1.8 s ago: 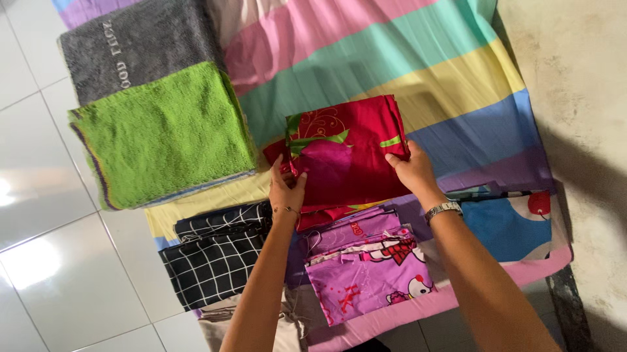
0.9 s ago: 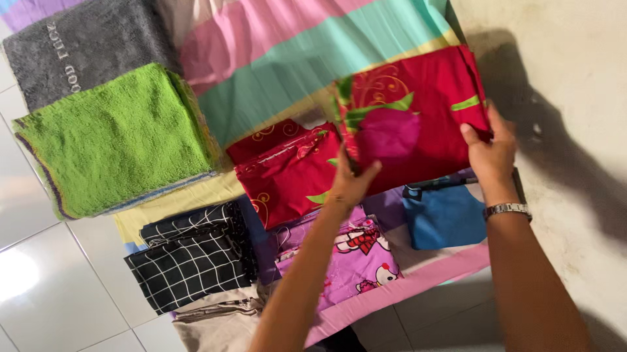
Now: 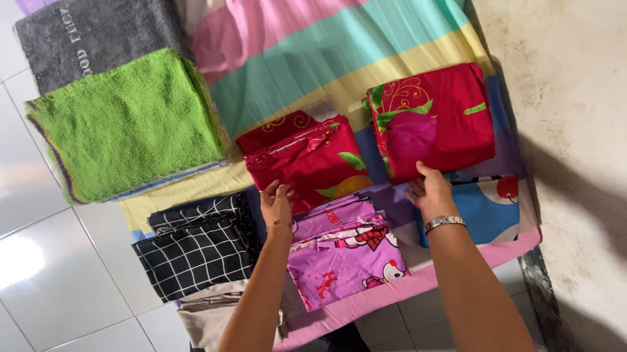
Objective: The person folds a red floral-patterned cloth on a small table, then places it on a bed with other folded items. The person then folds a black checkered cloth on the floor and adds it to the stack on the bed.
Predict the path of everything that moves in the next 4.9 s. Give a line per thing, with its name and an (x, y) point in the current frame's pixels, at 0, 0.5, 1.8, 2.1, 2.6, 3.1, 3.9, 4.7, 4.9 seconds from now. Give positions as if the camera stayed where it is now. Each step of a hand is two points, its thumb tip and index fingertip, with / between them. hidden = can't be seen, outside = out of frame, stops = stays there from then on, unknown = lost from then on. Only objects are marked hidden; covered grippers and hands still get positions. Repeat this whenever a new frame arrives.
small folded red floral cloth: (431, 122) (349, 159) (343, 120) (343, 120) (343, 120) hidden hidden hidden hidden
left hand: (284, 185)/(280, 181) (292, 171)/(322, 169) (121, 119)/(140, 99) outside outside outside outside (87, 300)/(90, 284) (116, 294)/(122, 277)
right hand: (419, 162)/(420, 165) (352, 223)/(353, 213) (377, 75)/(370, 70) outside outside outside outside (82, 177)/(92, 177) (113, 177)/(121, 176)

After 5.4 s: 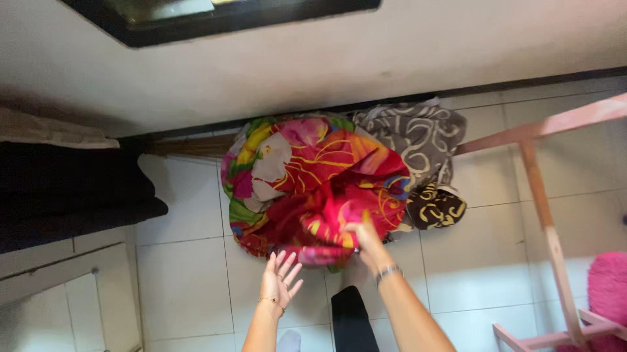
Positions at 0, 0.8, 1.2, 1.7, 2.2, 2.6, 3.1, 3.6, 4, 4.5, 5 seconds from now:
large red floral sheet: (313, 191) hidden hidden outside outside outside outside outside outside outside outside
left hand: (271, 251)/(284, 249) (417, 264)/(411, 253) (446, 216)/(425, 223) (613, 145)/(603, 154) outside (563, 277)/(581, 276) (598, 205)/outside (623, 266)/(617, 255) outside outside (531, 271)/(521, 247)
right hand: (345, 228)/(344, 227) (419, 236)/(425, 236) (500, 322)/(494, 326) (513, 330)/(527, 328) (595, 338)/(596, 323) (619, 341)/outside outside outside outside outside outside

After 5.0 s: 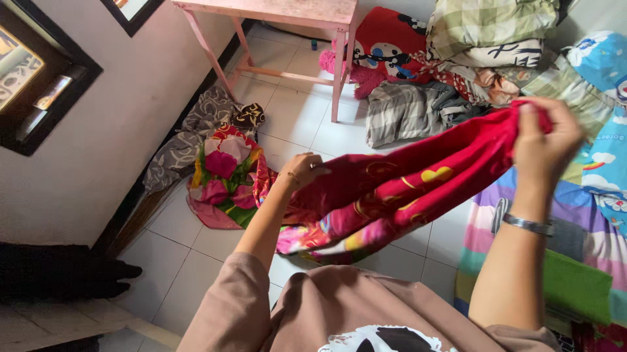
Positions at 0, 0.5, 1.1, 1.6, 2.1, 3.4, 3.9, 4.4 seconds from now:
large red floral sheet: (372, 196) (340, 220) (360, 225) (379, 207) (346, 217) (367, 185) (341, 184) (344, 166)
left hand: (332, 170)/(321, 168) (358, 188)/(355, 185) (362, 212)/(363, 194) (302, 182)/(305, 175) (352, 171)/(351, 159) (304, 136)/(299, 130) (218, 89)/(216, 98) (215, 105)/(220, 102)
right hand: (516, 111)/(514, 103) (378, 182)/(380, 174) (420, 189)/(411, 185) (503, 155)/(496, 151) (371, 172)/(370, 164) (466, 116)/(482, 126) (417, 146)/(425, 137) (480, 126)/(470, 113)

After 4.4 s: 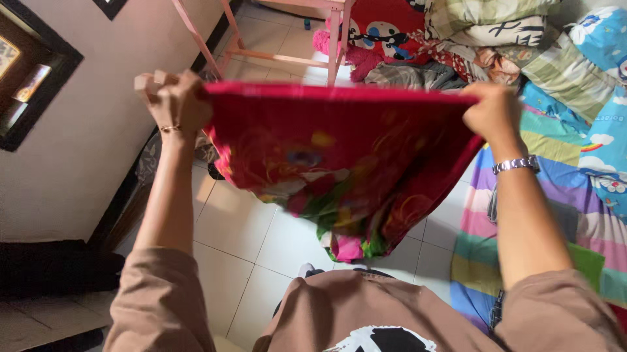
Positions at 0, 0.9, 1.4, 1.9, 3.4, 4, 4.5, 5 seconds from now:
large red floral sheet: (338, 156) (347, 165) (334, 193) (334, 194) (348, 234) (339, 236) (323, 234) (249, 235)
left hand: (201, 99)/(206, 95) (168, 118)/(165, 116) (331, 129)/(324, 124) (256, 181)/(247, 164) (342, 220)/(337, 219) (336, 226)/(326, 211) (260, 215)/(268, 198) (69, 185)/(45, 174)
right hand: (477, 108)/(466, 95) (561, 108)/(557, 109) (350, 161)/(350, 136) (377, 126)/(377, 121) (369, 231)/(361, 217) (334, 214)/(340, 213) (329, 242)/(330, 224) (329, 247)/(332, 257)

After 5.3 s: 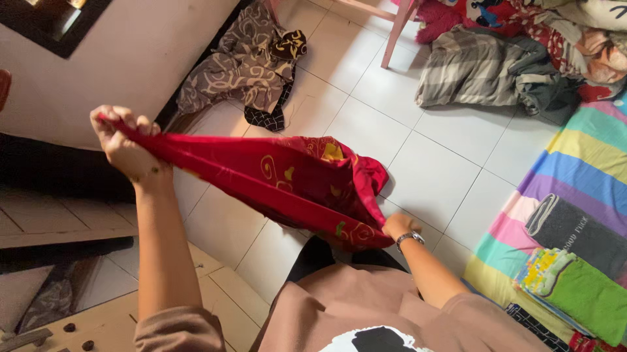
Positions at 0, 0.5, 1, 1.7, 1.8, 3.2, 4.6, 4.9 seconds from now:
large red floral sheet: (299, 184) (323, 198) (324, 214) (335, 214) (341, 215) (424, 169) outside (480, 46)
left hand: (121, 122)/(109, 118) (187, 182)/(193, 186) (220, 215)/(226, 222) (204, 195)/(210, 200) (186, 182)/(193, 185) outside outside outside
right hand: (386, 230)/(393, 229) (428, 223)/(423, 224) (422, 250)/(422, 250) (455, 223)/(457, 221) (496, 202)/(496, 206) outside unknown

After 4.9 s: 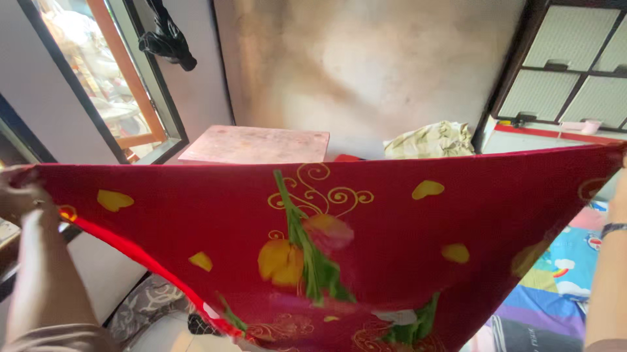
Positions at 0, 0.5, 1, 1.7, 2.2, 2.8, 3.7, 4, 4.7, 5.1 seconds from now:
large red floral sheet: (328, 244) (306, 330) (342, 266) (343, 267) (362, 237) (384, 254) (408, 278) (407, 287) stops
left hand: (42, 175)/(36, 170) (219, 150)/(217, 145) (337, 129)/(339, 115) (348, 161)/(341, 123) (344, 234)/(347, 227) (277, 250)/(279, 244) (311, 312)/(324, 305) (304, 321)/(304, 327) (298, 343)/(298, 339) (281, 299)/(291, 294)
right hand: (612, 129)/(614, 127) (498, 99)/(500, 94) (354, 131)/(352, 127) (358, 145)/(362, 141) (407, 105)/(416, 105) (475, 139)/(482, 139) (496, 179)/(506, 175) (485, 193)/(495, 192) (478, 203)/(489, 204) (494, 202)/(504, 203)

